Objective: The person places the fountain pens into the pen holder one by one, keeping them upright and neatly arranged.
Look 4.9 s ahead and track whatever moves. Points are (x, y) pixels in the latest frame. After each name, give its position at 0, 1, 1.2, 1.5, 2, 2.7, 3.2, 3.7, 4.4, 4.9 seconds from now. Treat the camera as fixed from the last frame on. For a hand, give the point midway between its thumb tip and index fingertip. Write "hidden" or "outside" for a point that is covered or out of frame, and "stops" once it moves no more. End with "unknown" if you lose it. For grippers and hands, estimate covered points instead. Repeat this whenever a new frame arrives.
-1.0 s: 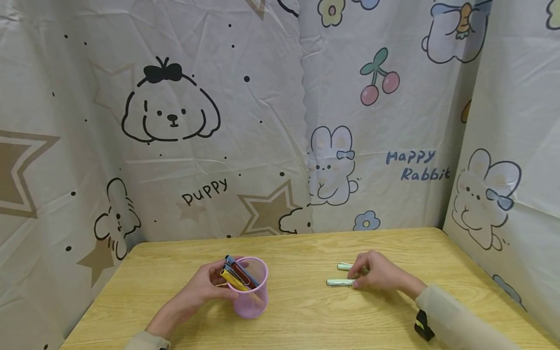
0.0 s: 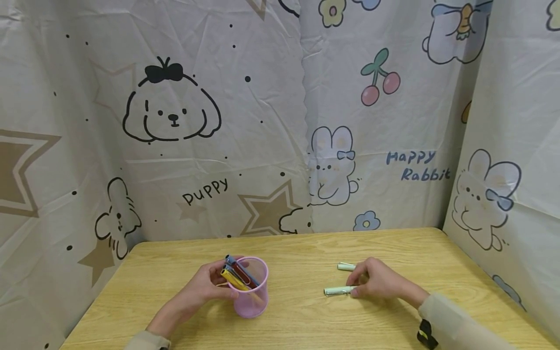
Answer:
pale green fountain pen: (350, 290) (350, 290) (350, 291) (349, 291) (348, 291) (345, 292) (344, 290) (336, 284) (324, 278) (314, 276)
right hand: (346, 288) (345, 291) (344, 291) (343, 292) (342, 293) (340, 292) (336, 288) (329, 282) (318, 276) (307, 272)

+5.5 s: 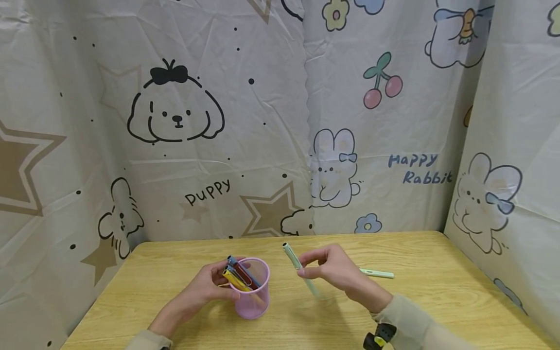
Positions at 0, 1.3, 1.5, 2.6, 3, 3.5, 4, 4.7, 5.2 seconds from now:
pale green fountain pen: (301, 270) (265, 250) (262, 249) (258, 261) (257, 264) (253, 273) stops
right hand: (296, 265) (265, 246) (262, 245) (256, 254) (255, 259) (261, 260) (298, 265) (345, 265) (355, 267)

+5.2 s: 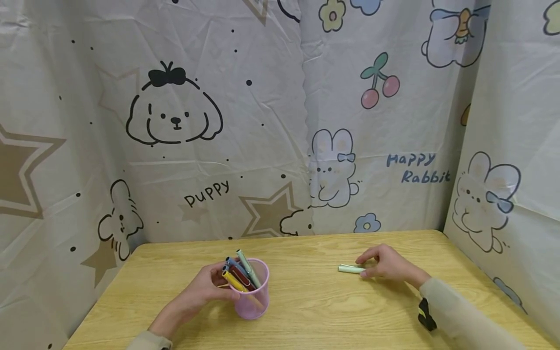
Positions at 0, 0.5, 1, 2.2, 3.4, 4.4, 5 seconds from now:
pale green fountain pen: (363, 271) (363, 271) (363, 272) (363, 278) (363, 283) (361, 285) (360, 286)
right hand: (354, 267) (355, 268) (355, 270) (353, 276) (352, 283) stops

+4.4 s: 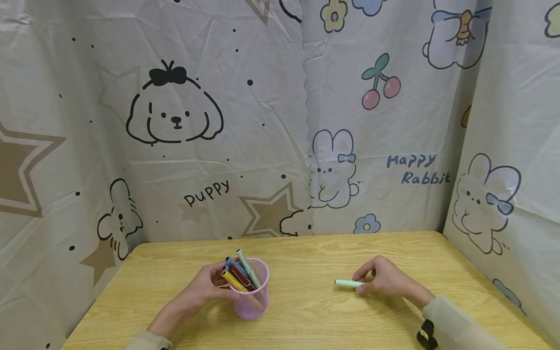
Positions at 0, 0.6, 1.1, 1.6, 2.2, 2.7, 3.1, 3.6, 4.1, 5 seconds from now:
pale green fountain pen: (361, 286) (360, 287) (359, 286) (353, 285) (342, 284) (330, 285) (321, 286) (310, 284) (298, 278) (273, 259)
right hand: (352, 284) (348, 285) (348, 284) (342, 281) (333, 280) (322, 281) (314, 280) (304, 278) (292, 272) (271, 253)

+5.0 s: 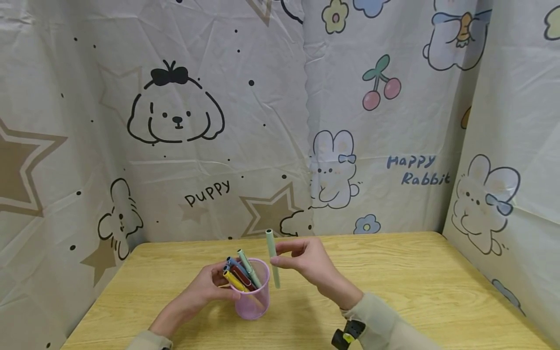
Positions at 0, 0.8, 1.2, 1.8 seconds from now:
pale green fountain pen: (274, 259) (260, 250) (256, 256) (254, 260)
right hand: (272, 253) (258, 246) (254, 250) (252, 254)

